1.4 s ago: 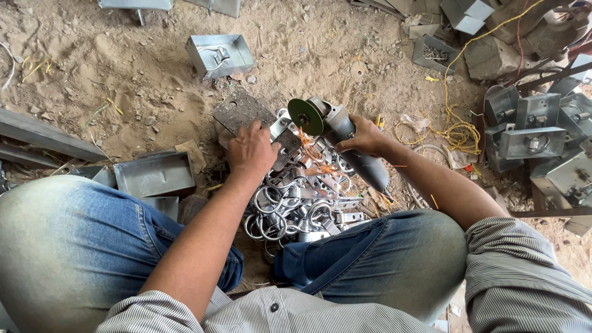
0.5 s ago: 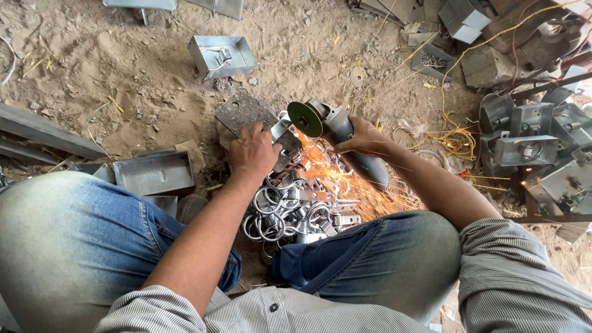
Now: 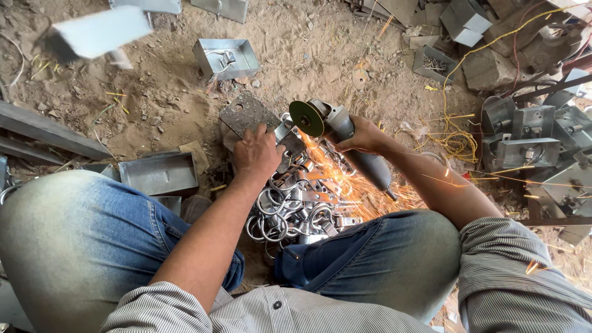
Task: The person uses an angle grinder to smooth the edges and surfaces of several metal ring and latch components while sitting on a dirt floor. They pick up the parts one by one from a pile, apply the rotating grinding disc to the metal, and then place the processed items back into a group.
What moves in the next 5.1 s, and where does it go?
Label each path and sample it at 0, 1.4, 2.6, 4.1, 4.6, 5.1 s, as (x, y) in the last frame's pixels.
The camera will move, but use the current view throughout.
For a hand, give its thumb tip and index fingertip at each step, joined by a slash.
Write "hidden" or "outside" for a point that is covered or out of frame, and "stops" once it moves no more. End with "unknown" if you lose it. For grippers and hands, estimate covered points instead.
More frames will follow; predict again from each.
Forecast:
angle grinder with green disc: (346, 140) (344, 137) (345, 135) (342, 130) stops
right hand: (341, 150)/(343, 126) (337, 146)/(341, 122) (337, 145)/(343, 121) (333, 139)/(337, 113) stops

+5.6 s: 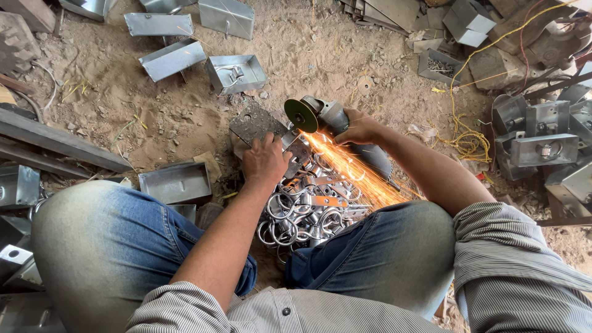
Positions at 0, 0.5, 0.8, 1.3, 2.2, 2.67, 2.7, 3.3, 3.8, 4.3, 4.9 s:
angle grinder with green disc: (344, 133) (347, 135) (346, 135) (347, 136) (349, 141) (354, 145) (355, 143) (372, 132) (369, 137) (368, 132) (367, 132)
metal ring latch: (286, 141) (286, 141) (285, 141) (284, 142) (284, 142) (286, 142) (286, 141) (276, 127) (127, 189) (70, 216) (112, 217)
left hand: (290, 156)/(275, 143) (291, 156)/(275, 142) (290, 157)/(275, 145) (290, 157)/(274, 145) (289, 157)/(273, 145) (289, 159)/(274, 143) (289, 159)/(274, 143) (267, 153)/(266, 138) (107, 270)/(139, 201) (81, 249)/(59, 225) (127, 233)/(101, 225)
right hand: (337, 145)/(337, 120) (338, 145)/(340, 119) (338, 145)/(344, 117) (339, 147)/(344, 120) (342, 152)/(345, 128) (348, 153)/(351, 131) (349, 152)/(353, 131) (361, 143)/(373, 123) stops

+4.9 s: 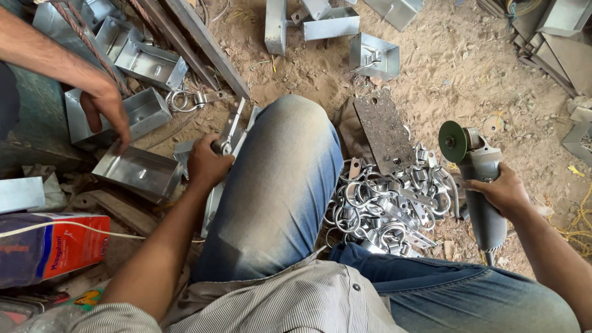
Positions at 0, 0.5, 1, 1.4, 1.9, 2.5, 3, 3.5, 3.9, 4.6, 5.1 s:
angle grinder with green disc: (480, 182) (478, 181) (480, 185) (478, 185) (476, 184) (476, 197) (479, 190) (486, 180) (483, 183) (484, 187) (484, 189)
metal ring latch: (228, 137) (200, 103) stops
empty sheet metal box: (259, 163) (259, 163) (251, 154) (213, 156) (142, 137) (142, 137) hidden hidden hidden hidden hidden
sheet metal box with ring latch: (186, 155) (186, 155) (186, 155) (186, 155) (186, 155) (216, 146) (305, 28) hidden hidden (377, 14) (377, 14)
empty sheet metal box: (275, 131) (275, 131) (275, 131) (275, 131) (275, 131) (275, 131) (275, 131) (275, 131) (275, 131) (275, 125) (195, 88)
metal tray of small parts: hidden (223, 203) (223, 203) (223, 203) (223, 203) (223, 203) (223, 203) (223, 203) (223, 204) (246, 193) (246, 193)
left hand: (233, 155)/(218, 138) (222, 134)/(212, 118) (235, 152)/(226, 136) (182, 164)/(186, 167) (189, 176)/(202, 178) (202, 152)/(210, 135) (298, 21)/(297, 28) (239, 165)/(238, 156) (217, 176)/(221, 176) (266, 138)/(268, 140) (185, 93)/(183, 94)
right hand: (466, 187)/(488, 173) (464, 184)/(483, 170) (465, 189)/(484, 174) (461, 189)/(483, 174) (461, 188)/(482, 172) (460, 198)/(481, 182) (464, 195)/(484, 181) (471, 189)/(493, 173) (468, 189)/(488, 173) (467, 190)/(484, 176) (466, 195)/(485, 178)

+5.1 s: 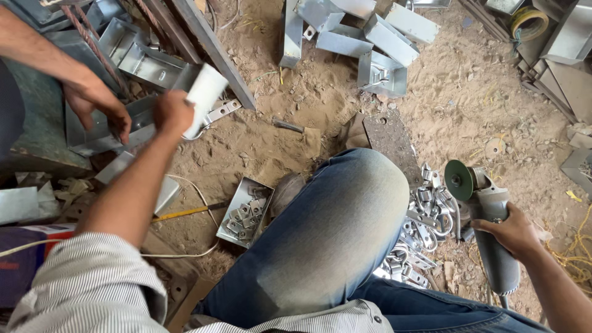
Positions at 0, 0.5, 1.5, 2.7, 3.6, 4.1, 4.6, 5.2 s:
angle grinder with green disc: (491, 222) (492, 224) (535, 247) (545, 238) (535, 234) (534, 234) (539, 236) (527, 225)
metal ring latch: (217, 114) (217, 114) (217, 114) (217, 114) (217, 114) (207, 118) (181, 136) (187, 139)
empty sheet metal box: (202, 100) (124, 38) (124, 38) hidden hidden hidden hidden hidden
empty sheet metal box: (139, 120) (139, 120) (135, 116) (137, 28) (134, 34) stops
left hand: (191, 105)/(189, 105) (210, 128)/(209, 124) (142, 126)/(142, 126) (173, 78)/(153, 44) (179, 131)/(183, 108) (180, 117)/(175, 120) (149, 142)/(149, 126) (244, 156)/(245, 150)
right hand: (472, 227)/(491, 210) (474, 227)/(494, 212) (515, 244)/(537, 240) (524, 236)/(545, 233) (513, 232)/(519, 233) (506, 230)/(530, 226) (511, 232)/(516, 224) (509, 229)/(518, 223)

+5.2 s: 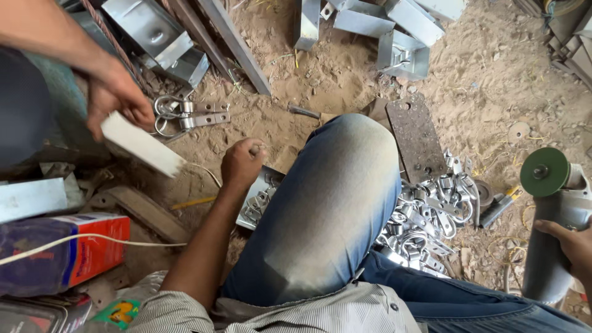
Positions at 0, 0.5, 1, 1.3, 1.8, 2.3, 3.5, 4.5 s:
angle grinder with green disc: (554, 218) (560, 225) (560, 236) (565, 233) outside (580, 234) (498, 186) (481, 188)
metal ring latch: hidden hidden hidden hidden hidden (449, 200) (422, 146) (424, 152)
left hand: (259, 150)/(260, 144) outside outside (387, 169)/(377, 169) (379, 221)/(381, 219) (454, 193)/(441, 196) (411, 172)/(408, 139) (413, 173)/(410, 142)
right hand: (535, 222)/(544, 216) (543, 230)/(570, 226) (540, 237)/(563, 232) (542, 232)/(576, 224) (570, 225)/outside (556, 237)/(588, 233) (485, 193)/(505, 175) (471, 196)/(484, 176)

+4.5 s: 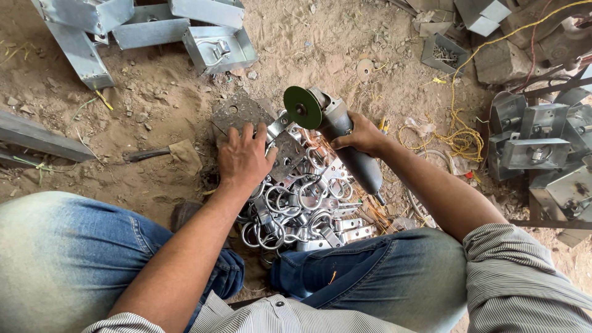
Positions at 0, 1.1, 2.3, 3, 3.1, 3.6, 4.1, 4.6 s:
angle grinder with green disc: (340, 134) (333, 120) (346, 131) (342, 135) stops
metal ring latch: (276, 129) (257, 125) (275, 128) (273, 132) stops
left hand: (277, 153)/(259, 124) (248, 154)/(240, 133) (270, 154)/(255, 123) (270, 156)/(257, 125) stops
right hand: (335, 146)/(340, 121) (332, 141)/(344, 110) (340, 143)/(350, 114) (338, 149)/(342, 122) stops

